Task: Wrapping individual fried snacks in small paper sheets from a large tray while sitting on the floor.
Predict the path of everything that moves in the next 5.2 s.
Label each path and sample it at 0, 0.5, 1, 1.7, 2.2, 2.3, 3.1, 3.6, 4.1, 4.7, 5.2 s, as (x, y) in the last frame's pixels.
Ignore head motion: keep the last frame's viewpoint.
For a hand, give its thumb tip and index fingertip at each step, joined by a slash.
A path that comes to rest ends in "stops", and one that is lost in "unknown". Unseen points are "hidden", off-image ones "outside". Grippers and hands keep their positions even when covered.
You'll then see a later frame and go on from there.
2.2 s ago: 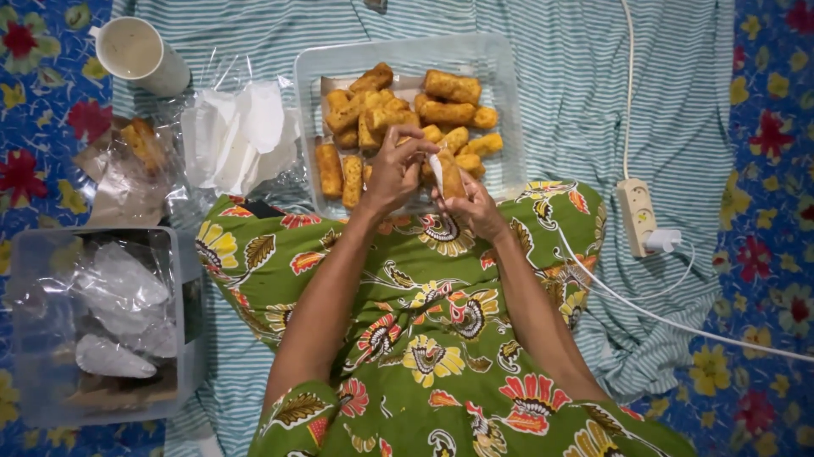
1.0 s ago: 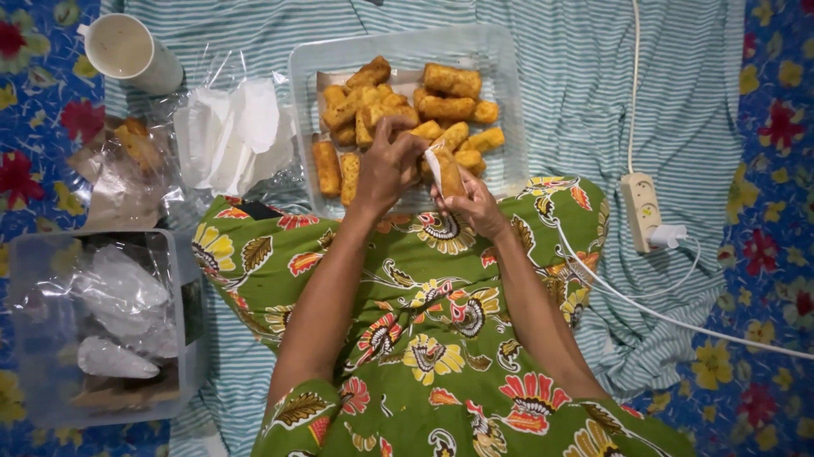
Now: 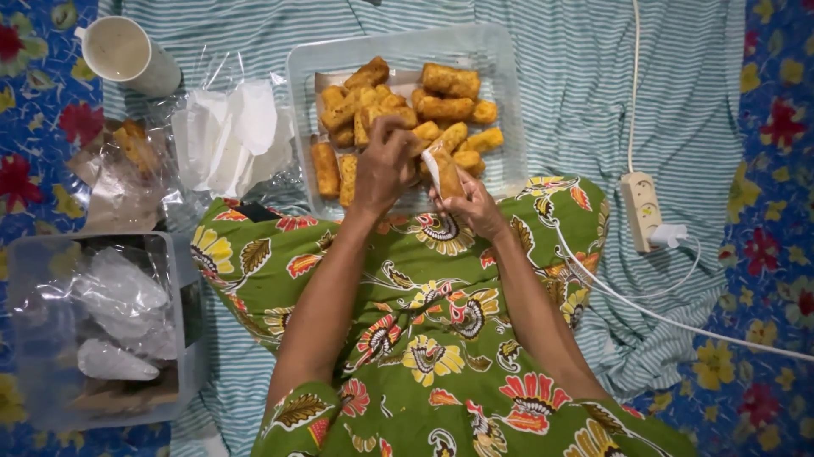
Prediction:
fried snack wrapped in paper and clear plastic: (443, 170) (445, 170) (442, 172) (443, 168) (440, 77) (438, 46) outside outside outside outside outside
left hand: (409, 144)/(414, 143) (423, 148)/(426, 147) (412, 143)/(417, 144) (412, 140)/(419, 129) (407, 131)/(412, 117) (404, 131)/(413, 116) (413, 123)/(419, 108) (415, 130)/(422, 113) (414, 128)/(420, 111) (418, 131)/(424, 117) (421, 116)/(419, 128)
right hand: (444, 203)/(439, 173) (446, 201)/(439, 170) (442, 200)/(438, 166) (451, 187)/(436, 161) (451, 97)/(448, 65) (448, 69)/(437, 43) outside outside outside outside outside

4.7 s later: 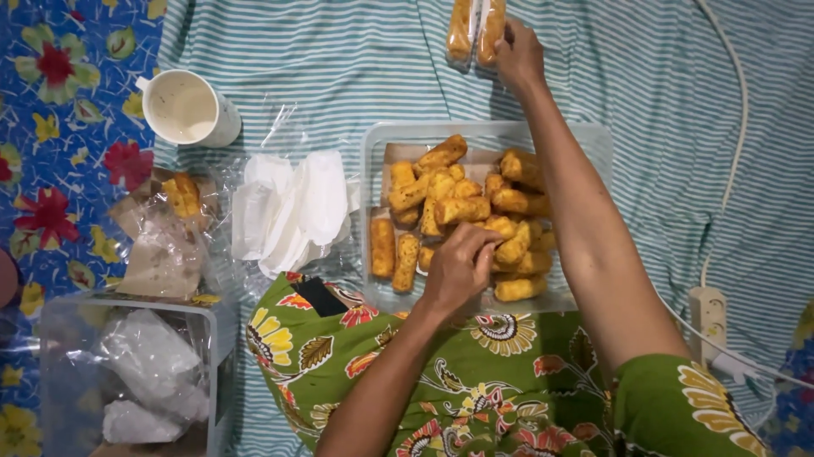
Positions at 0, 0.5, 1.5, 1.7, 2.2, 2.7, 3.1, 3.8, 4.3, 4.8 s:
fried snack wrapped in paper and clear plastic: (490, 33) (498, 57) stops
left hand: (487, 248)/(498, 235) (497, 242)/(491, 250) (429, 266)/(472, 223) (379, 236)/(410, 193) (450, 286)/(503, 258) (386, 241)/(421, 208) (432, 287)/(495, 257) (398, 255)/(451, 222) (420, 272)/(478, 238) (394, 255)/(450, 220)
right hand: (501, 45)/(500, 22) (528, 83)/(529, 84) (460, 220)/(482, 182) (353, 356)/(372, 296) (506, 222)/(516, 184) (363, 342)/(382, 285) (501, 224)/(507, 188) (394, 313)/(403, 240) (451, 254)/(481, 214) (408, 315)/(405, 248)

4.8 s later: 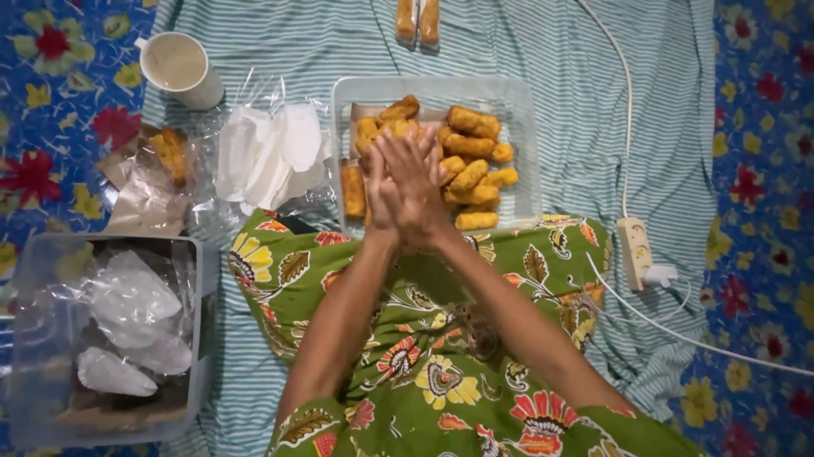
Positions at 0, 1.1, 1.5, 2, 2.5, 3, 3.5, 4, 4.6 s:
small white oval paper sheet: hidden hidden hidden hidden (305, 112) (489, 164) (509, 190) (494, 194) (496, 198)
small white oval paper sheet: (301, 137) (301, 137) (301, 137) (301, 137) (320, 111) (499, 164) (515, 188) (498, 191) (469, 181)
left hand: (369, 148)/(410, 126) (412, 139)/(443, 122) (437, 186)/(434, 144) (355, 169)/(337, 170) (341, 150)/(326, 133) (471, 203)/(480, 188) (487, 232)/(488, 225) (469, 192)/(460, 170) (448, 181)/(450, 177)
right hand: (385, 184)/(377, 142) (421, 150)/(422, 118) (476, 182)/(499, 148) (477, 207)/(499, 180) (477, 208)/(500, 182) (521, 191)/(512, 170) (531, 188)/(520, 178) (518, 189)/(502, 176) (518, 192)/(499, 182)

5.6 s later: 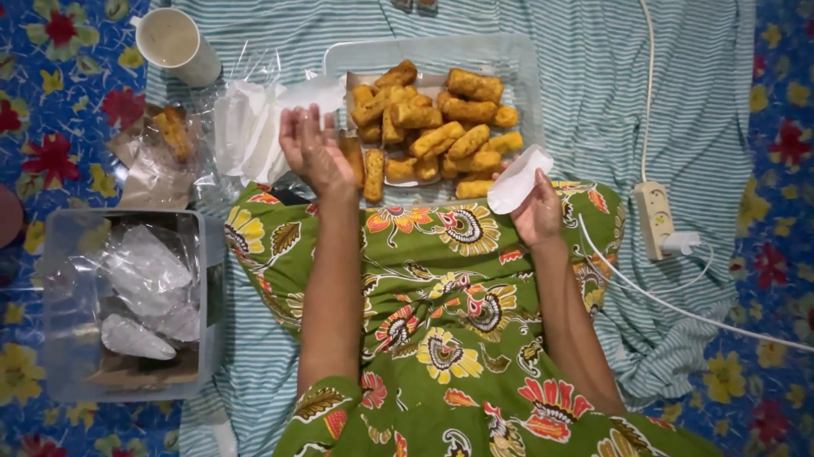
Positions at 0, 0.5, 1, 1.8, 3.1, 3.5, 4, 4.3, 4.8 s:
golden fried snack roll: (473, 85) (473, 85) (473, 85) (465, 81) (462, 82) (461, 78) (450, 84) (412, 133) (421, 136)
small white oval paper sheet: (519, 180) (487, 167) (452, 148) (414, 141) (397, 128) (397, 128) (400, 127) (401, 132) (405, 135)
left hand: (304, 112)/(282, 112) (425, 123)/(429, 121) (419, 128)/(439, 130) (363, 113)/(411, 102) (349, 109)/(389, 96) (351, 109)/(389, 96) (357, 108)/(393, 90) (393, 111)/(395, 102) (412, 126)/(402, 104)
right hand: (540, 168)/(519, 155) (516, 157)/(492, 144) (455, 139)/(453, 135) (484, 103)/(487, 84) (473, 99)/(461, 73) (473, 96)/(462, 68) (446, 96)/(448, 69) (405, 135)/(415, 109) (413, 137)/(426, 114)

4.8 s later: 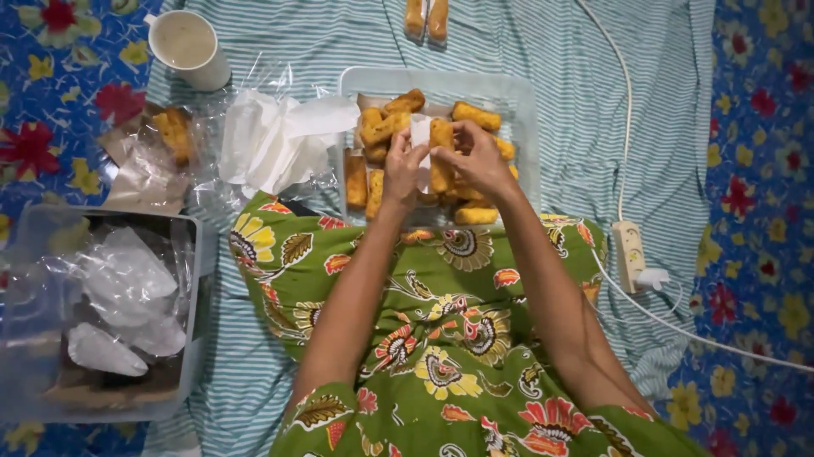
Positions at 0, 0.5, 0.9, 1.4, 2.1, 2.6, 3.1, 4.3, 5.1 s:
golden fried snack roll: (441, 152) (433, 159) (435, 158) (434, 156) (443, 172) (452, 187) (462, 170) (447, 144) (442, 144)
small white oval paper sheet: (421, 152) (422, 158) (423, 163) (424, 164) (446, 177) (454, 189) (465, 171) (451, 144) (444, 145)
left hand: (429, 144)/(420, 123) (421, 137)/(422, 129) (417, 136)/(422, 126) (416, 136)/(421, 130) (442, 133)/(467, 144) (448, 146)/(460, 148) (466, 200)/(459, 165) (444, 164)/(439, 141) (436, 163)/(433, 142)
right hand: (432, 154)/(444, 134) (426, 160)/(443, 138) (423, 158)/(440, 138) (427, 158)/(443, 138) (463, 164)/(466, 150) (464, 192)/(461, 165) (472, 178)/(475, 154) (514, 150)/(503, 132) (532, 187)/(526, 172)

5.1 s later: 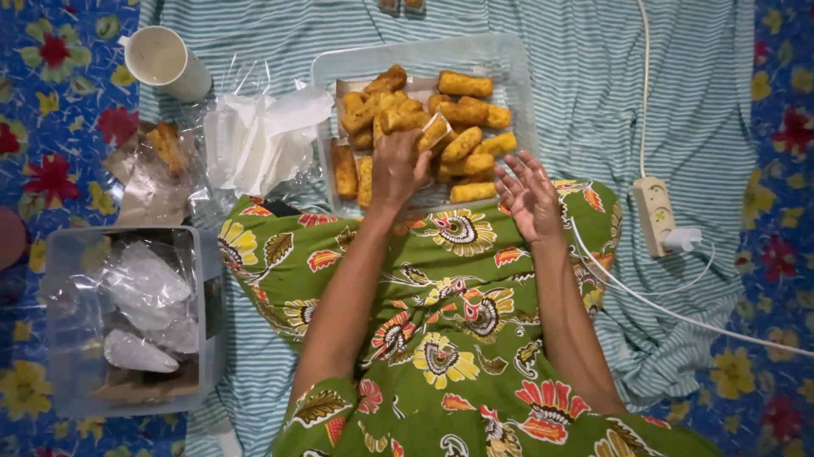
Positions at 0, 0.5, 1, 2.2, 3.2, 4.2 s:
golden fried snack roll: (430, 135) (435, 136) (438, 137) (425, 152) hidden (414, 156)
small white oval paper sheet: (434, 135) (438, 136) (440, 137) (429, 151) hidden hidden
left hand: (429, 155)/(422, 133) (436, 155)/(427, 137) (436, 157)/(429, 137) (413, 146)/(405, 118) (324, 152)/(399, 122) (328, 148)/(390, 112)
right hand: (530, 171)/(524, 153) (530, 169)/(523, 152) (528, 169)/(520, 153) (489, 143)/(503, 118) (370, 130)/(370, 87) (316, 194)/(318, 134)

